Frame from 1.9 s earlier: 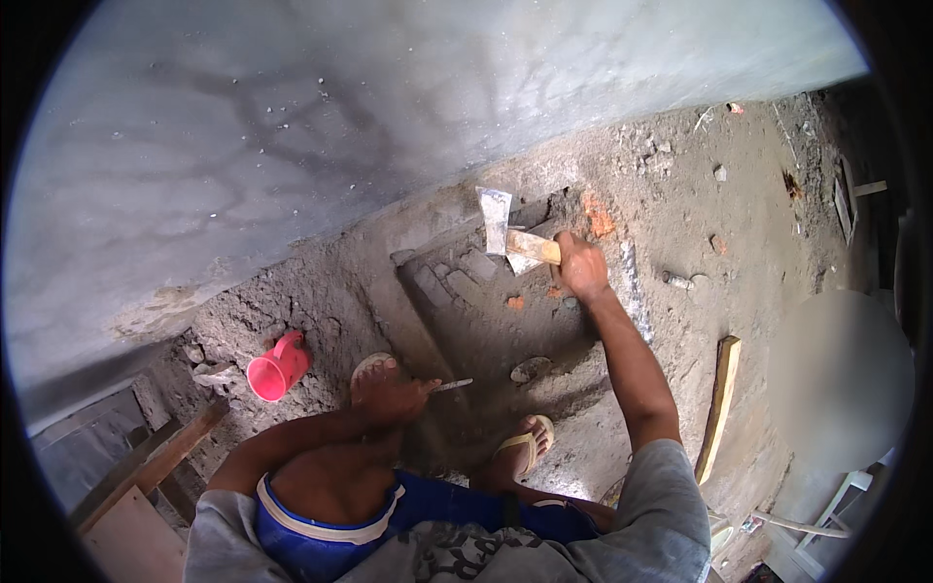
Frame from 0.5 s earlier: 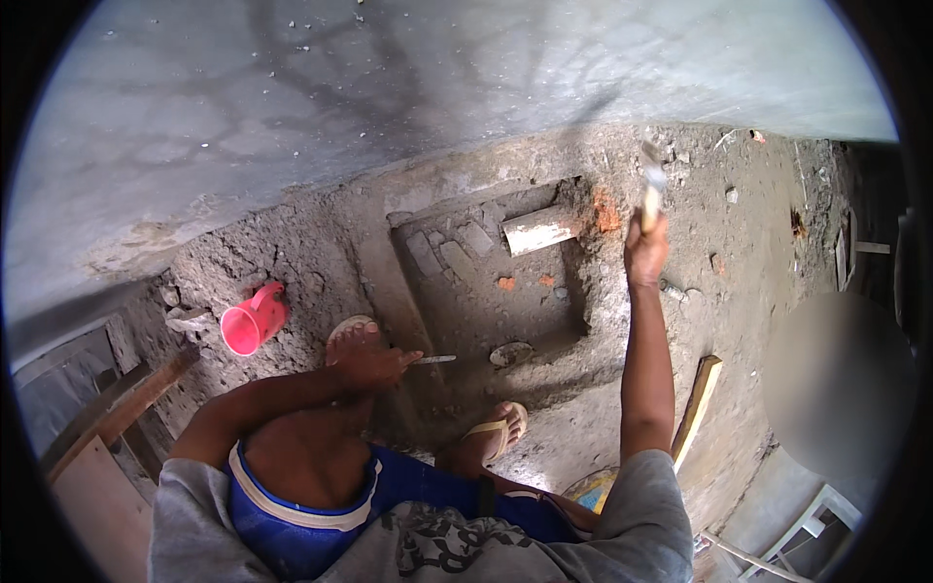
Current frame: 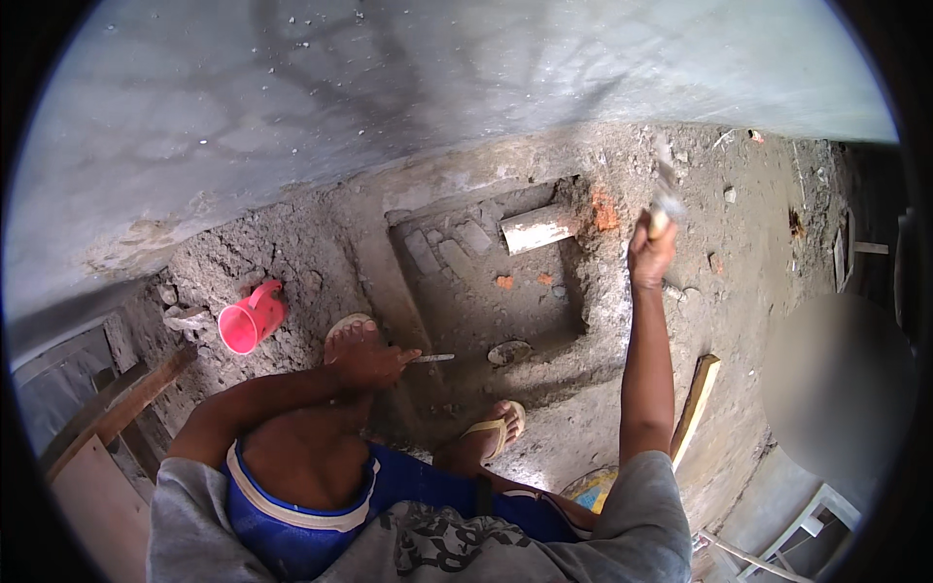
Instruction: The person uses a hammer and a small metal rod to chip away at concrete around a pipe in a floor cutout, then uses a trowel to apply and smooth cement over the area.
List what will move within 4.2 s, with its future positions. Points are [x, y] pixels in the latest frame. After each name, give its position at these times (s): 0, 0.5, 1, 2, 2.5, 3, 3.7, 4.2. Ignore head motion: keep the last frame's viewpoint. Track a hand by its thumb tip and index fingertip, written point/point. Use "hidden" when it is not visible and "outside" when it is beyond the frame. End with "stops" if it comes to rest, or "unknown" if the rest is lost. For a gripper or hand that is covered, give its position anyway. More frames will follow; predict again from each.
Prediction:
hatchet hammer with wooden handle: [662, 208] [636, 196] [622, 186] [654, 212] [647, 200] [550, 212] [541, 238] [512, 247]
right hand: [640, 214]/[646, 207] [627, 219]/[634, 223] [615, 218]/[628, 218] [633, 214]/[642, 213] [627, 211]/[643, 205] [572, 246]/[576, 237] [569, 234]/[576, 229] [553, 236]/[557, 226]

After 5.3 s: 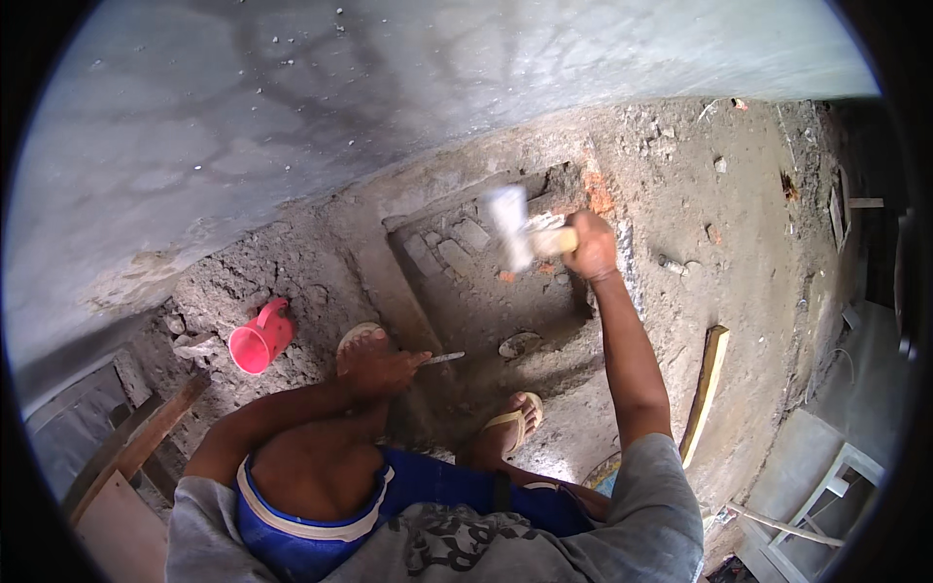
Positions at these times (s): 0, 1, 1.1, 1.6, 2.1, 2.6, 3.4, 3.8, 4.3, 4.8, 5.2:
hatchet hammer with wooden handle: [539, 240] [567, 210] [579, 192] [560, 205] [538, 214] [537, 224] [692, 239] [670, 168] [641, 159] [610, 163] [594, 174]
left hand: [421, 378]/[428, 364] [412, 374]/[432, 350] [414, 375]/[435, 350] [409, 375]/[428, 355] [420, 378]/[426, 371] [421, 374]/[433, 358] [411, 372]/[426, 353] [405, 377]/[421, 353] [408, 369]/[422, 341] [405, 374]/[425, 354] [419, 378]/[425, 362]
right hand: [570, 234]/[576, 231] [586, 226]/[591, 222] [595, 228]/[601, 224] [579, 212]/[587, 207] [571, 221]/[576, 212] [574, 219]/[578, 215] [655, 195]/[657, 194] [639, 191]/[640, 192] [622, 189]/[629, 199] [604, 197]/[610, 200] [595, 208]/[607, 211]

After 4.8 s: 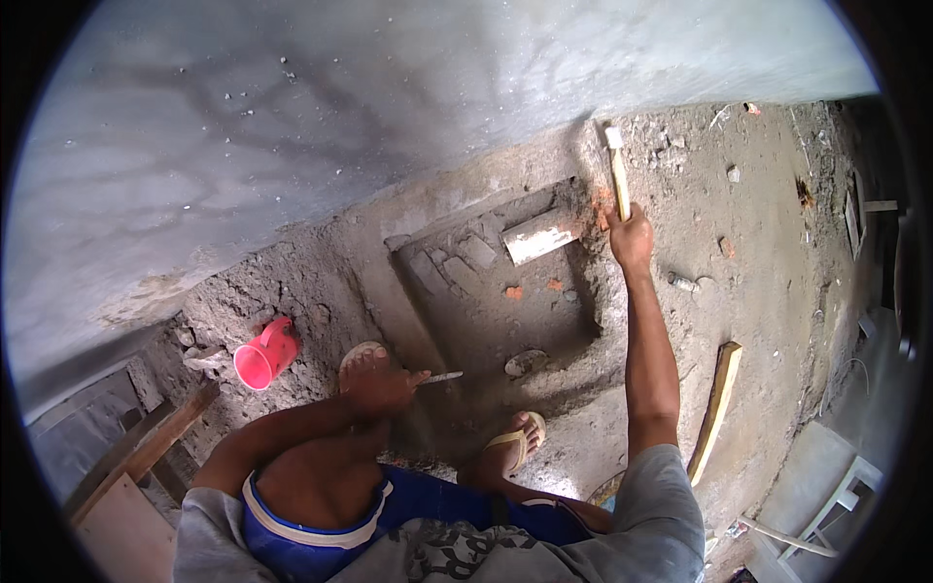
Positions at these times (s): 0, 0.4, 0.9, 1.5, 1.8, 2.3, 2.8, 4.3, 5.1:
hatchet hammer with wooden handle: [620, 176] [604, 187] [565, 203] [536, 219] [708, 230] [587, 161] [564, 168] [647, 241] [537, 186]
left hand: [408, 392]/[428, 372] [422, 396]/[429, 380] [405, 391]/[419, 370] [408, 393]/[421, 376] [410, 391]/[401, 376] [396, 381]/[388, 357] [403, 393]/[399, 362] [409, 389]/[381, 359] [402, 372]/[367, 348]
right hand: [614, 212]/[620, 215] [606, 223]/[618, 225] [579, 241]/[582, 231] [534, 259]/[540, 249] [664, 238]/[665, 234] [550, 168]/[545, 164] [518, 178]/[520, 176] [600, 199]/[610, 197] [543, 229]/[550, 220]

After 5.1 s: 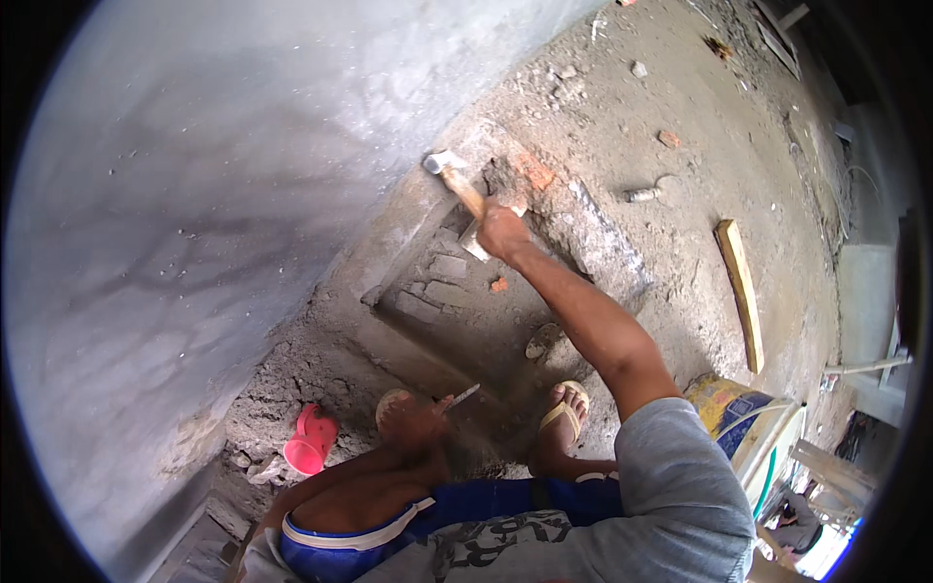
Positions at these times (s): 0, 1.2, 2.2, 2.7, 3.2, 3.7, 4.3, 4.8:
hatchet hammer with wooden handle: [462, 188] [728, 194] [640, 278] [643, 264] [631, 282] [606, 283] [631, 281] [639, 286]
left hand: [435, 405]/[397, 399] [440, 417]/[443, 394] [449, 414]/[453, 390] [448, 415]/[451, 394] [453, 416]/[458, 394] [447, 415]/[450, 393] [442, 413]/[446, 390] [451, 410]/[454, 386]
right hand: [486, 222]/[490, 211] [684, 236]/[703, 215] [652, 313]/[664, 305] [651, 288]/[665, 284] [642, 316]/[647, 308] [619, 317]/[625, 306] [631, 315]/[637, 309] [648, 316]/[655, 311]

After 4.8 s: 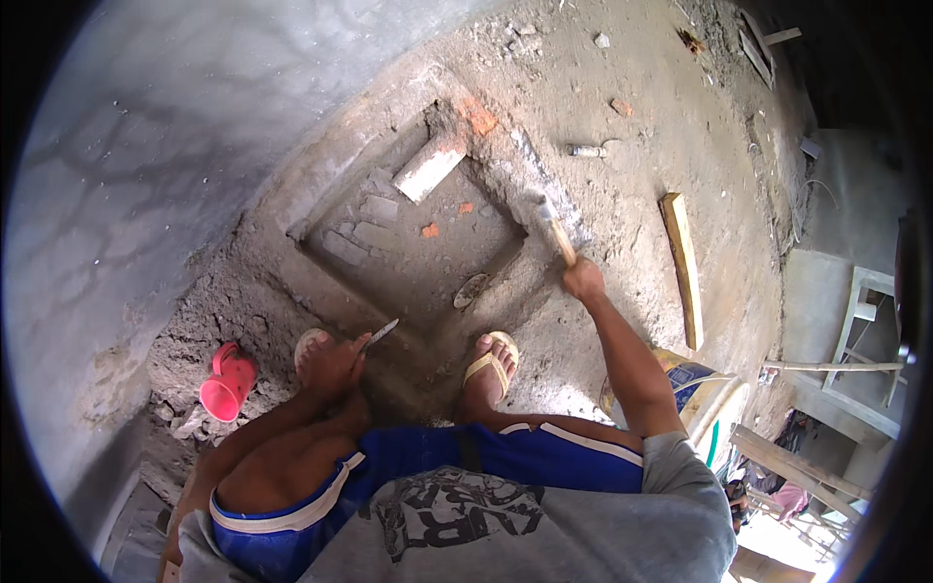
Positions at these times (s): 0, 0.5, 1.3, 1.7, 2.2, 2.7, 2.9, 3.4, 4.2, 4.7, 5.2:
hatchet hammer with wooden handle: [558, 235] [509, 231] [478, 204] [536, 199] [477, 192] [461, 218] [425, 211] [445, 187] [455, 211] [394, 275] [373, 258]
right hand: [568, 266]/[575, 261] [538, 258]/[542, 250] [505, 244]/[511, 234] [541, 240]/[548, 235] [503, 226]/[511, 215] [497, 243]/[499, 233] [475, 232]/[475, 223] [482, 227]/[482, 221] [485, 211]/[489, 204] [438, 236]/[438, 225] [426, 229]/[424, 214]

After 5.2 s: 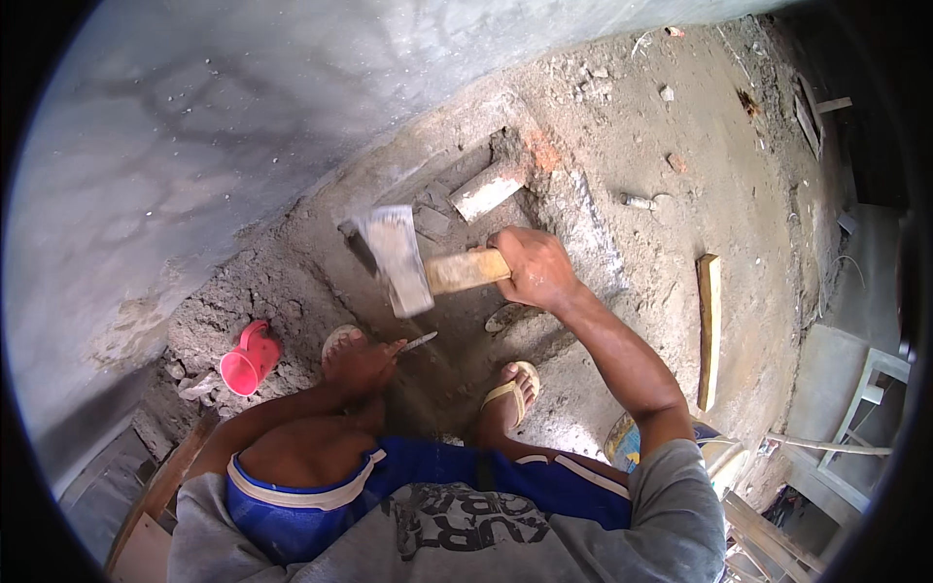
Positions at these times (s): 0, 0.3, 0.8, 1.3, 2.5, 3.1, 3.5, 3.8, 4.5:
hatchet hammer with wooden handle: [446, 271] [574, 215] [596, 221] [540, 218] [538, 335] [540, 318] [730, 79] [594, 180] [575, 192]
left hand: [393, 367]/[401, 345] [396, 363]/[407, 337] [404, 356]/[415, 335] [401, 363]/[411, 340] [397, 362]/[404, 340] [390, 358]/[398, 337] [394, 362]/[403, 339] [404, 361]/[413, 342] [416, 357]/[428, 336]
right hand: [503, 257]/[505, 242] [575, 253]/[581, 239] [596, 249]/[603, 239] [566, 239]/[573, 230] [566, 359]/[563, 349] [558, 350]/[564, 343] [663, 117]/[677, 112] [604, 205]/[617, 199] [591, 226]/[597, 216]

